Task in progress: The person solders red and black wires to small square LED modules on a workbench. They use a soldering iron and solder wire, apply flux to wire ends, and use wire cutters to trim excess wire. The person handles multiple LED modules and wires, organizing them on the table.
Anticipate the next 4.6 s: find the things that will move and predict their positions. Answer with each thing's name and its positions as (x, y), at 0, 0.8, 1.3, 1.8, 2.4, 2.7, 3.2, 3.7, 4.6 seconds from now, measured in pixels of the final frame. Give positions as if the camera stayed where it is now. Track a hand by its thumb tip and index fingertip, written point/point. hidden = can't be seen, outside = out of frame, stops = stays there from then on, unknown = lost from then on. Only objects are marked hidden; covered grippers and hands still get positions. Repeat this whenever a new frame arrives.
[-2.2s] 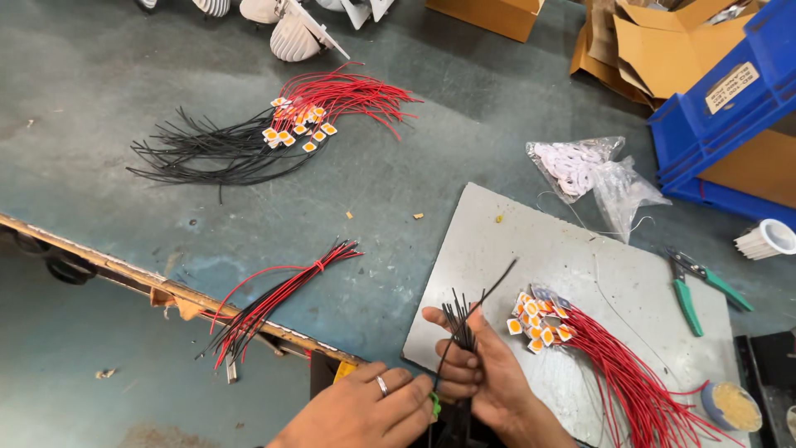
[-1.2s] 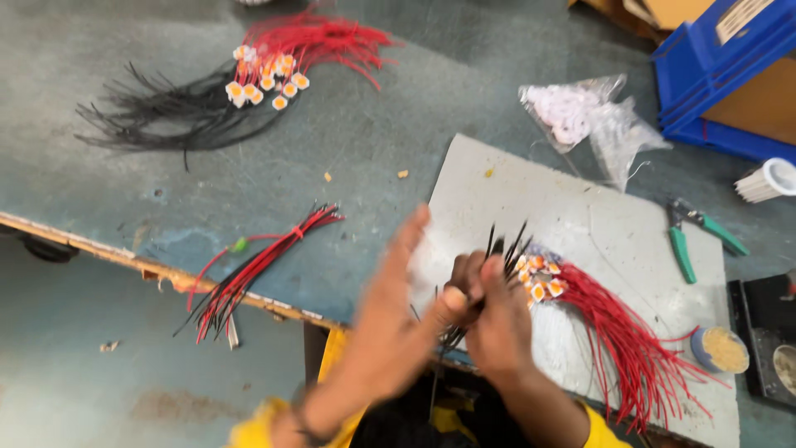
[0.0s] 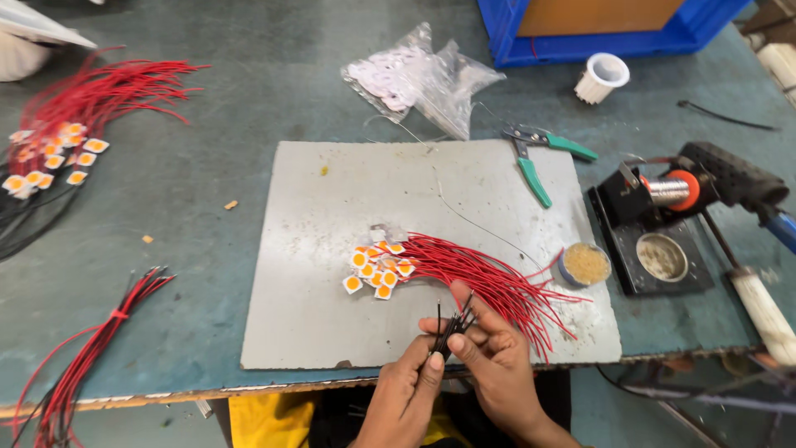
bundle of black wires: (445, 339) (468, 354) (471, 348) (461, 348) (461, 347) (462, 346) (467, 340) (463, 345) (464, 358)
left hand: (437, 353)/(448, 347) (459, 370)/(453, 389) (464, 365)/(456, 384) (460, 356)/(460, 379) (457, 357)/(468, 375) (458, 357)/(464, 377) (459, 361)/(465, 380) (461, 360)/(464, 382) (464, 366)/(460, 369)
right hand: (450, 342)/(457, 286) (466, 362)/(462, 323) (470, 358)/(466, 308) (477, 356)/(470, 314) (468, 353)/(463, 344) (473, 345)/(466, 340) (474, 345)/(476, 302) (468, 350)/(472, 317) (476, 352)/(466, 333)

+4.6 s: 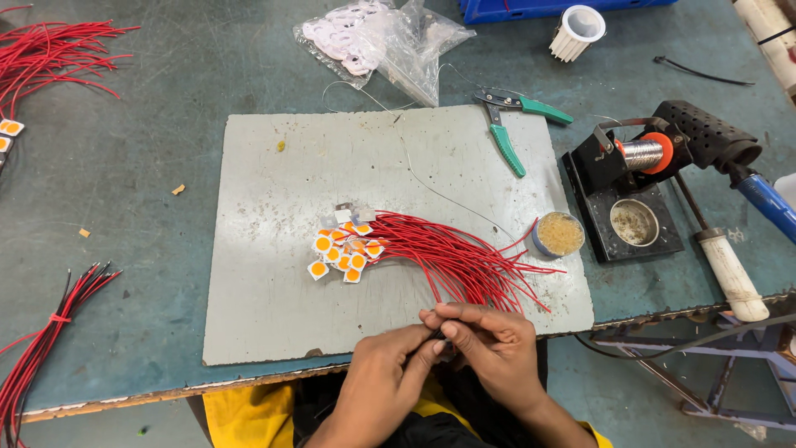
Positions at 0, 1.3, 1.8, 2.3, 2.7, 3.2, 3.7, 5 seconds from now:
bundle of black wires: (439, 335) (402, 337) (393, 342) (384, 341) (380, 339) (387, 356) (387, 364) (377, 336)
green-handled wire cutters: (510, 119) (518, 107) (539, 330) (450, 375) (446, 363) (450, 369) (448, 374) (452, 363)
left hand: (438, 344)/(435, 347) (407, 342)/(413, 350) (405, 344)/(404, 340) (399, 339)/(396, 328) (396, 337)/(395, 327) (399, 356)/(399, 330) (396, 362)/(397, 334) (393, 335)/(398, 327)
right hand: (451, 328)/(440, 310) (508, 137)/(519, 78) (554, 386)/(502, 314) (484, 426)/(429, 366) (471, 415)/(424, 356) (474, 417)/(439, 351) (475, 421)/(437, 351) (483, 417)/(434, 358)

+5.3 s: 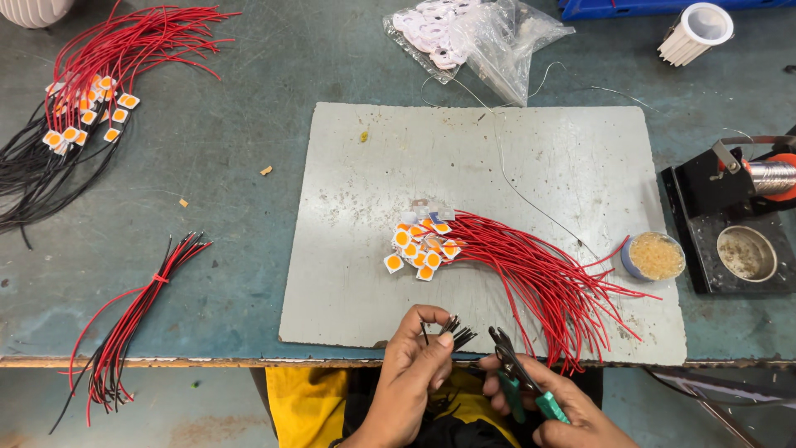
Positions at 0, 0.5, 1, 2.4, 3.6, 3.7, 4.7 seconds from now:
bundle of black wires: (448, 337) (450, 335) (448, 339) (449, 339) (453, 338) (453, 338) (450, 355)
left hand: (450, 338)/(453, 324) (454, 336)/(452, 337) (457, 340)/(453, 339) (455, 337)/(455, 335) (455, 336)/(455, 339) (456, 336)/(456, 341) (466, 356)/(465, 333)

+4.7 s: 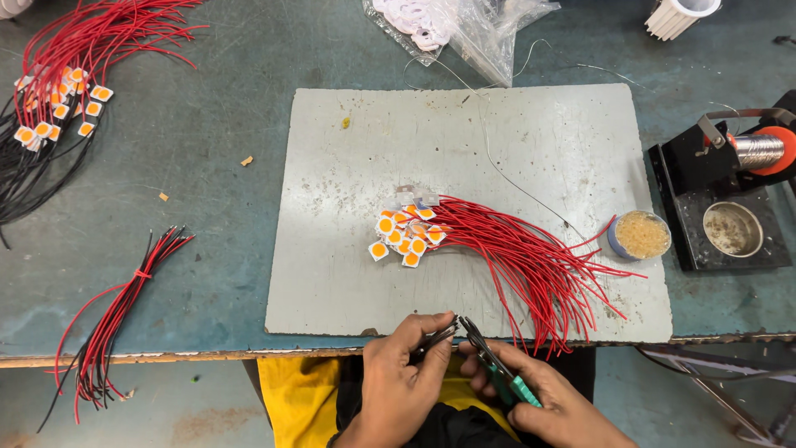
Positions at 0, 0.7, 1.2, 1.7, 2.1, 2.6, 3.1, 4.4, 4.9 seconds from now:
bundle of black wires: (433, 340) (445, 360) (447, 365) (448, 369) (545, 433) (546, 401) (489, 368) hidden hidden
green-handled wire cutters: (495, 367) (495, 373) (498, 375) (501, 378) (570, 446) (746, 392) (533, 138) (523, 144) (523, 144)
left hand: (449, 340)/(448, 318) (457, 352)/(452, 333) (459, 355)/(455, 337) (464, 360)/(458, 342) (549, 430)/(560, 406) (535, 390)/(555, 413) (461, 348)/(512, 374) unknown
right hand: (516, 417)/(472, 352) (516, 422)/(473, 347) (516, 421)/(479, 355) (526, 427)/(479, 354) outside/(543, 420) (711, 446)/(686, 333) (507, 163)/(526, 112) unknown

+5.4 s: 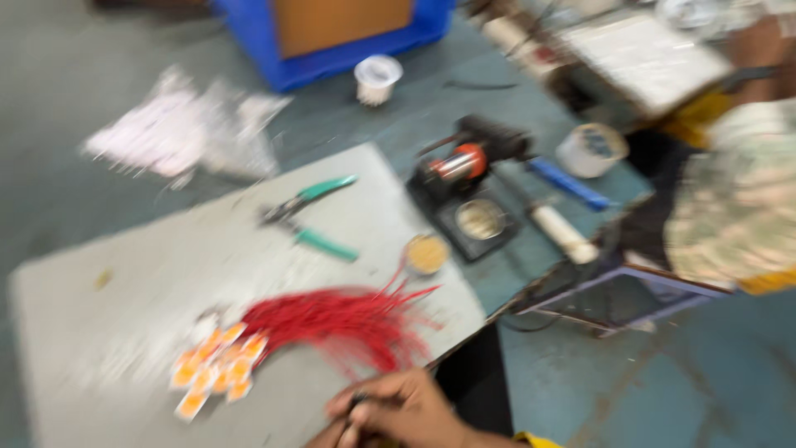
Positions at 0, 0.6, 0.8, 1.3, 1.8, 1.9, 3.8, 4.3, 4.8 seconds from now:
bundle of black wires: (354, 408) (375, 398) (380, 412) (377, 393) (376, 395) (377, 395) (376, 423) (370, 416) (364, 409)
small blue flux tin: (425, 255) (425, 255) (425, 255) (425, 255) (425, 255) (425, 255) (425, 255) (425, 255) (463, 244)
right hand: (355, 410)/(338, 406) (380, 406)/(362, 377) (381, 399)/(366, 385) (383, 393)/(363, 371) (382, 397)/(362, 368) (384, 396)/(365, 373) (467, 280)/(489, 215) (429, 284)/(453, 202) (448, 268)/(496, 203)

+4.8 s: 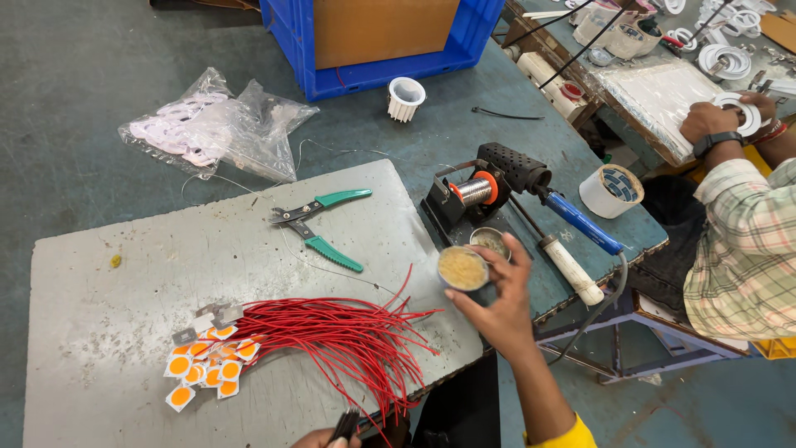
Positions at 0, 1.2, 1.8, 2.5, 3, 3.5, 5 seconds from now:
bundle of black wires: (346, 427) (393, 430) (390, 431) (387, 430) (372, 438) (365, 440) (362, 436)
small blue flux tin: (464, 271) (415, 386) (404, 399) (415, 381) (398, 386) (380, 405) (386, 400)
left hand: (370, 438)/(367, 446) (379, 434)/outside (376, 428)/outside (372, 429)/outside (360, 437)/outside (356, 440)/outside (357, 435)/outside
right hand: (447, 293)/(503, 234) (421, 399)/(478, 375) (413, 408)/(471, 394) (425, 389)/(483, 374) (409, 401)/(474, 360) (396, 413)/(461, 381) (401, 406)/(464, 385)

